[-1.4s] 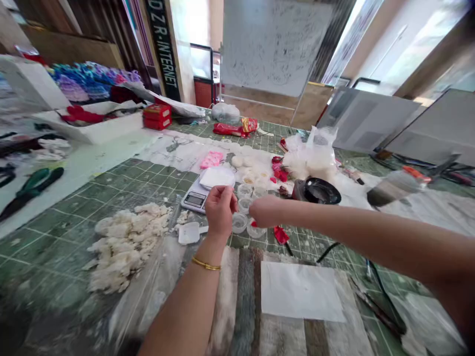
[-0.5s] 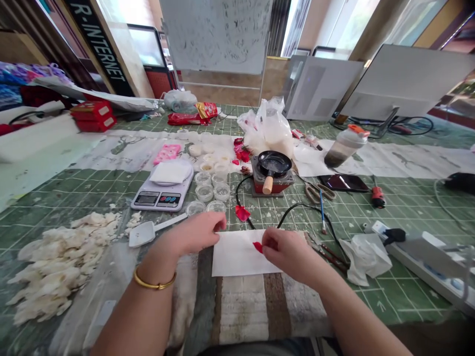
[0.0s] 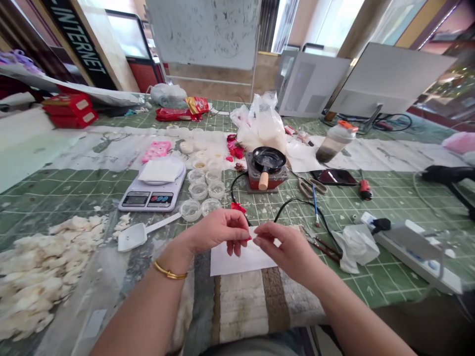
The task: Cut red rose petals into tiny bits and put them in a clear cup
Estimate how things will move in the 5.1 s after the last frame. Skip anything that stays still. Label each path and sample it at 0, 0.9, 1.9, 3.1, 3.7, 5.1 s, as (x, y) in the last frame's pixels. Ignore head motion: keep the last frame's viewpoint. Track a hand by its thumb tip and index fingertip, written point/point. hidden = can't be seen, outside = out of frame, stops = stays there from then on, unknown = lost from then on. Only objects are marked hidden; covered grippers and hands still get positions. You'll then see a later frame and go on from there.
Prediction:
red rose petal: (244, 240) hidden (230, 225) (223, 236) stops
small dark-handled scissors: (321, 245) (260, 218) (250, 234) (247, 235) stops
left hand: (253, 234)/(246, 234) (234, 243)/(237, 238) (231, 230)/(229, 226) (234, 232)/(233, 230) stops
right hand: (261, 239)/(259, 236) (249, 217)/(257, 218) (236, 239)/(243, 234) (237, 237)/(247, 244) (236, 238)/(251, 246) (235, 239)/(253, 247)

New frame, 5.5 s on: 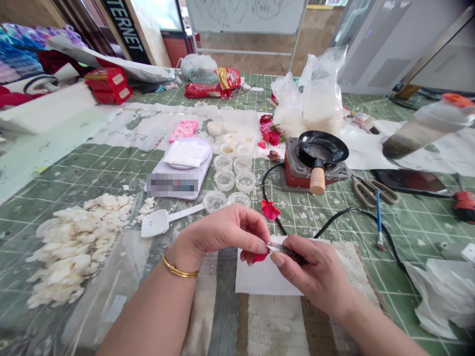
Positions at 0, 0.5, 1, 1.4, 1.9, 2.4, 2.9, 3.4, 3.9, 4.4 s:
red rose petal: (258, 256) (270, 249) (275, 246) (276, 242) (278, 244) (280, 244) (280, 246) (282, 248) (281, 249) (279, 252)
small dark-handled scissors: (286, 254) (296, 274) (298, 254) (299, 248) (303, 252) (306, 254) (299, 252) (296, 255) (294, 256) (292, 256)
left hand: (271, 252)/(267, 245) (277, 245)/(269, 239) (279, 248)/(279, 244) (276, 246)/(278, 243) (283, 256)/(278, 244) (283, 253)/(280, 242) (280, 247)/(275, 238) (280, 253)/(276, 247) (281, 252)/(279, 240) (284, 256)/(278, 246)
right hand: (272, 255)/(295, 268) (278, 267)/(279, 259) (284, 253)/(281, 251) (282, 247)/(282, 242) (285, 251)/(285, 253) (286, 252)/(284, 249) (298, 259)/(290, 255) (277, 263)/(290, 261) (275, 267)/(293, 268) (275, 264)/(291, 271)

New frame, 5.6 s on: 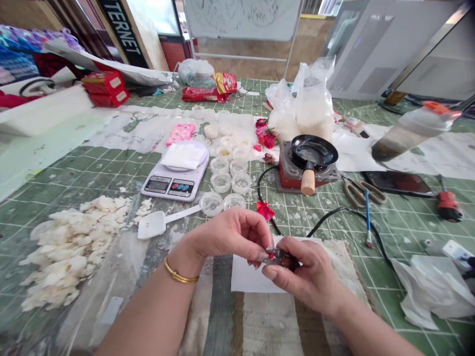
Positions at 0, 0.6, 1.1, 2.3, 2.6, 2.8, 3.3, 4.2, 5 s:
red rose petal: (270, 254) (271, 255) (272, 254) (264, 249) (264, 244) (267, 246) (277, 250) (274, 251) (274, 254)
small dark-handled scissors: (282, 259) (283, 260) (281, 258) (276, 251) (278, 248) (280, 249) (285, 256) (282, 256) (282, 258)
left hand: (271, 261)/(269, 251) (271, 260)/(268, 250) (271, 260)/(268, 250) (267, 253)/(263, 242) (266, 253)/(262, 241) (268, 250)/(266, 238) (276, 255)/(270, 245) stops
right hand: (263, 268)/(284, 270) (263, 266)/(283, 271) (264, 267)/(283, 272) (259, 260)/(275, 263) (260, 259)/(282, 261) (264, 259)/(288, 263) (269, 263)/(287, 269) stops

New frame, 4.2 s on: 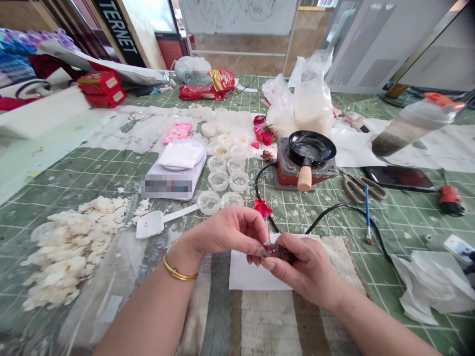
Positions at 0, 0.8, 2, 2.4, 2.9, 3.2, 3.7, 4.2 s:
left hand: (270, 253)/(266, 245) (268, 255)/(264, 246) (268, 257)/(263, 248) (266, 260)/(263, 250) stops

